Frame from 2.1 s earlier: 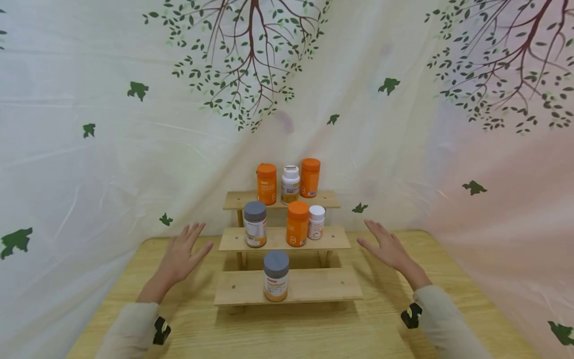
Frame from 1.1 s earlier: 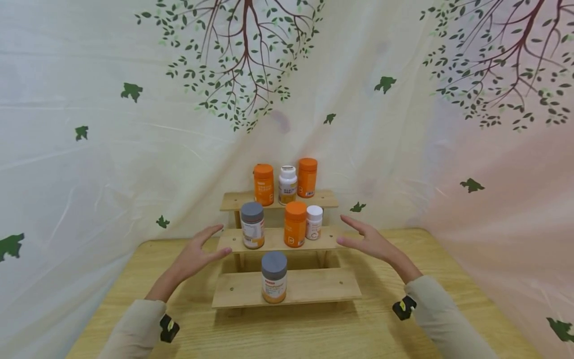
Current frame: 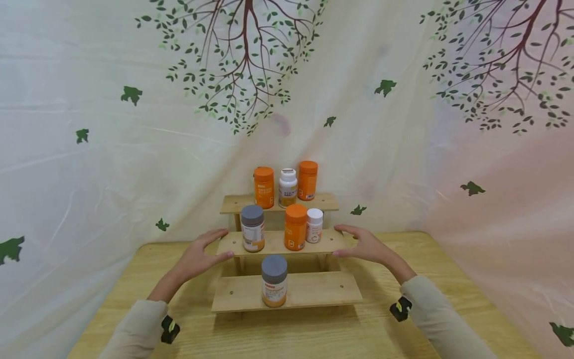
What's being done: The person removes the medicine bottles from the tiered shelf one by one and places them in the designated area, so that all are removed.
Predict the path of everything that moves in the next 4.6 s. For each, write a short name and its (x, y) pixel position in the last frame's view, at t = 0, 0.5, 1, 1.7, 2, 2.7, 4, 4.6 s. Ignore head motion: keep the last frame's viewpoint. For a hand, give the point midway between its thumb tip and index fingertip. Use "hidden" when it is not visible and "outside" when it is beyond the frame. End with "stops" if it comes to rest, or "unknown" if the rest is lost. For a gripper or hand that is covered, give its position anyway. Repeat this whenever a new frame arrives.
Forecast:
wooden three-tier shelf: (283, 250) (288, 251) (307, 251) (338, 251) (347, 250) stops
orange medicine bottle: (264, 187) (269, 187) (286, 187) (315, 187) (324, 187) stops
white bottle with yellow label: (288, 187) (293, 187) (311, 187) (339, 188) (347, 188) stops
orange medicine bottle with B label: (307, 181) (312, 180) (329, 181) (358, 182) (365, 181) stops
left hand: (231, 242) (237, 241) (256, 242) (286, 241) (294, 241) (296, 241) (316, 222) (318, 209)
right hand: (335, 239) (339, 240) (357, 241) (387, 241) (393, 240) stops

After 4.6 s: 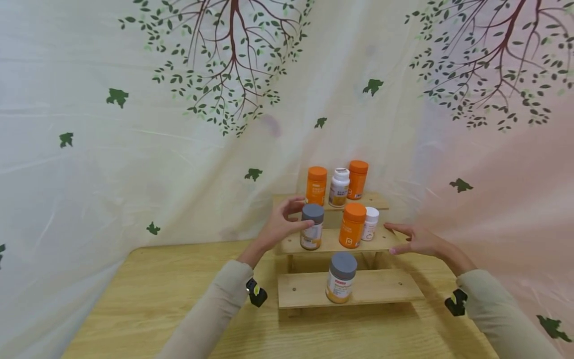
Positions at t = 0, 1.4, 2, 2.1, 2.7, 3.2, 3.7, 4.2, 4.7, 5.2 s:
orange medicine bottle: (316, 186) (316, 186) (316, 187) (317, 187) (313, 187) (300, 187) (276, 188) (237, 194) (197, 210) (177, 232)
left hand: (309, 209) (313, 183) (316, 184) (316, 184) (313, 184) (298, 184) (274, 186) (235, 193) (195, 209) (174, 231)

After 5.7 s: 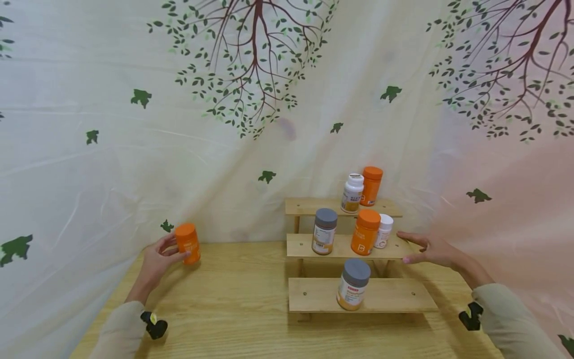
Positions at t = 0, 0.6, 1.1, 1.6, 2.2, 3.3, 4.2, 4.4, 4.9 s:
orange medicine bottle: (187, 243) (188, 252) (189, 253) (190, 253) (199, 251) stops
left hand: (184, 241) (186, 249) (186, 251) (186, 251) (181, 234) (276, 177) (343, 179) (346, 179) (353, 184)

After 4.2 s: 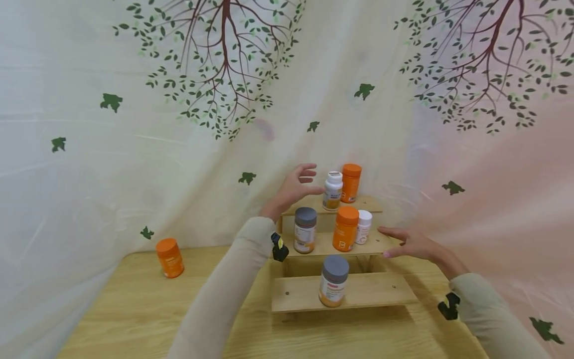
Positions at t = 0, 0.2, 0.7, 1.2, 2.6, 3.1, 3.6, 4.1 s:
white bottle with yellow label: (333, 190) (333, 190) (333, 190) (332, 190) (310, 192) (290, 195) (268, 201) (237, 212)
left hand: (321, 177) (324, 177) (332, 182) (335, 182) (314, 184) (292, 187) (268, 193) (238, 206)

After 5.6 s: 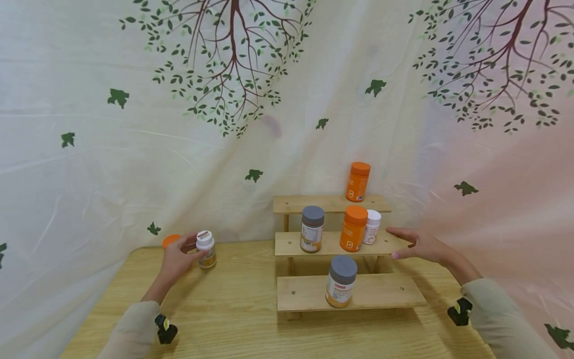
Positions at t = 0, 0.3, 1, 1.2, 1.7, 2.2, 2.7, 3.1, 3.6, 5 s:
left hand: (205, 242) (205, 243) (204, 242) (205, 240) (209, 224) (240, 178) (306, 153) (335, 153) (353, 162) (361, 170)

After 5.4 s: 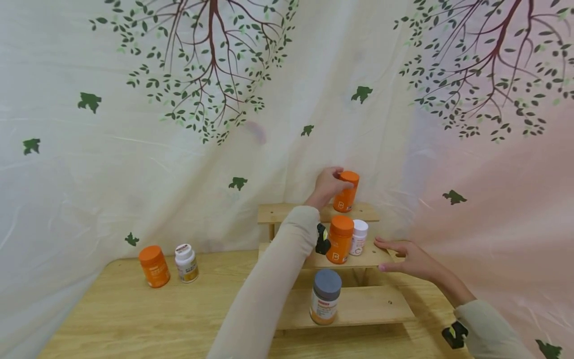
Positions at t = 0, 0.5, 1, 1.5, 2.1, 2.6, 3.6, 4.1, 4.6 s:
orange medicine bottle with B label: (346, 191) (343, 193) (342, 194) (337, 195) (322, 193) (294, 190) (241, 210) (220, 234) (215, 246)
left hand: (349, 177) (346, 180) (347, 181) (341, 180) (324, 177) (295, 174) (241, 196) (221, 221) (214, 235)

